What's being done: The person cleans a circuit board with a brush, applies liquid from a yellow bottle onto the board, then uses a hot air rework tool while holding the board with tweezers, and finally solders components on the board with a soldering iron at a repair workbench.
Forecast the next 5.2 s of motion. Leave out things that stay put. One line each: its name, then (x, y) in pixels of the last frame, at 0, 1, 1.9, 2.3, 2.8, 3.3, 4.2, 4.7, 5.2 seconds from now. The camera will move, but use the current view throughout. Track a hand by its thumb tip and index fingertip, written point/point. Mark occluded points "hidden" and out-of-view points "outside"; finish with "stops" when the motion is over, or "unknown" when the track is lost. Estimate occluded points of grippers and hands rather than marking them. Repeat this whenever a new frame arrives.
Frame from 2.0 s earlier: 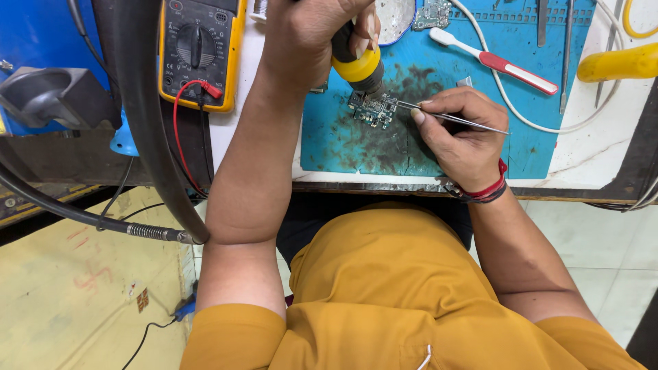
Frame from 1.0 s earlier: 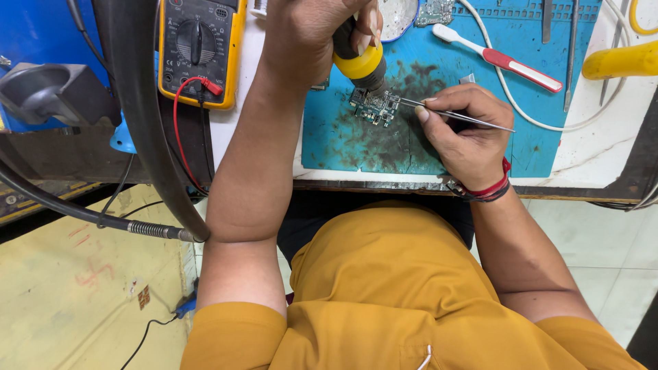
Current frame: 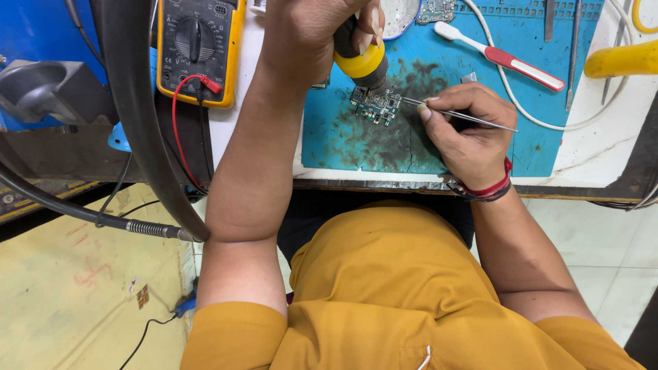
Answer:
black and yellow hot air gun: (359, 58) (359, 57) (358, 58) (360, 59) (360, 58) (359, 58) (352, 57) (66, 167) (31, 71)
metal tweezers: (459, 115) (458, 115) (460, 115) (458, 116) (458, 116) (458, 116) (467, 105) (470, 91) (463, 91)
left hand: outside/(371, 17) outside/(373, 14) outside/(367, 19) outside/(373, 21) outside/(373, 20) outside/(372, 20) outside/(340, 15) (17, 245)/(59, 162) (43, 141)/(68, 102)
right hand: (426, 109)/(435, 107) (425, 109)/(433, 105) (428, 109)/(437, 105) (424, 111)/(432, 106) (423, 111)/(431, 106) (422, 111)/(432, 106) (440, 97)/(451, 94) (443, 83)/(455, 81) (436, 85)/(451, 79)

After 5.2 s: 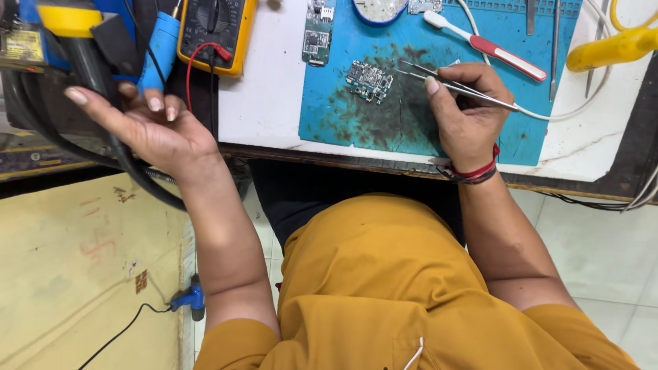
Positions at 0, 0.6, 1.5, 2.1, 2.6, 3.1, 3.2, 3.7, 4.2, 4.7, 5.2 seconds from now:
black and yellow hot air gun: (75, 31) (86, 46) stops
metal tweezers: (458, 87) (457, 91) (447, 120) stops
left hand: (74, 102)/(101, 76) (136, 118)/(172, 103) (384, 124)/(361, 63) stops
right hand: (433, 82)/(446, 76) (431, 85)/(444, 78) (420, 110)/(427, 105) (418, 113)/(425, 108) stops

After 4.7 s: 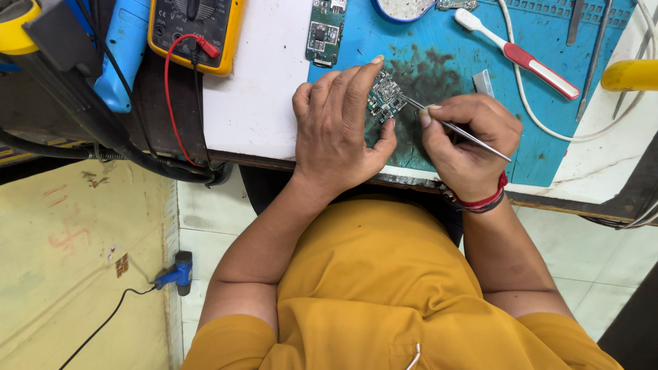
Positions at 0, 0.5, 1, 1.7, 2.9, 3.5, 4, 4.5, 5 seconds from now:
left hand: (389, 122)/(375, 61) (389, 122)/(375, 60) (389, 123)/(375, 62) (389, 122)/(375, 60) (388, 122)/(374, 64) (387, 130)/(377, 91) (388, 128)/(376, 96) stops

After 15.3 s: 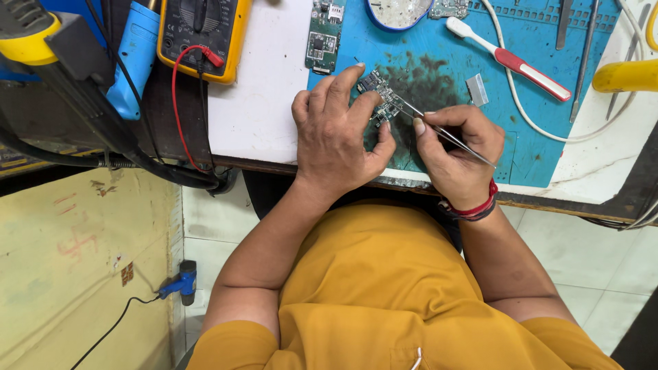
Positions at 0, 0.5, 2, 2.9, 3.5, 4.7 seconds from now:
metal tweezers: (443, 132) (443, 135) (444, 132) (444, 130) (445, 131) (370, 184)
left hand: (385, 127)/(374, 100) (385, 127)/(374, 100) (385, 126)/(374, 99) (385, 125)/(375, 100) (385, 126)/(374, 100) (356, 150)/(356, 135)
right hand: (420, 123)/(432, 120) (420, 123)/(430, 121) (422, 121)/(434, 118) (421, 122)/(431, 117) (421, 122)/(432, 117) (384, 157)/(377, 144)

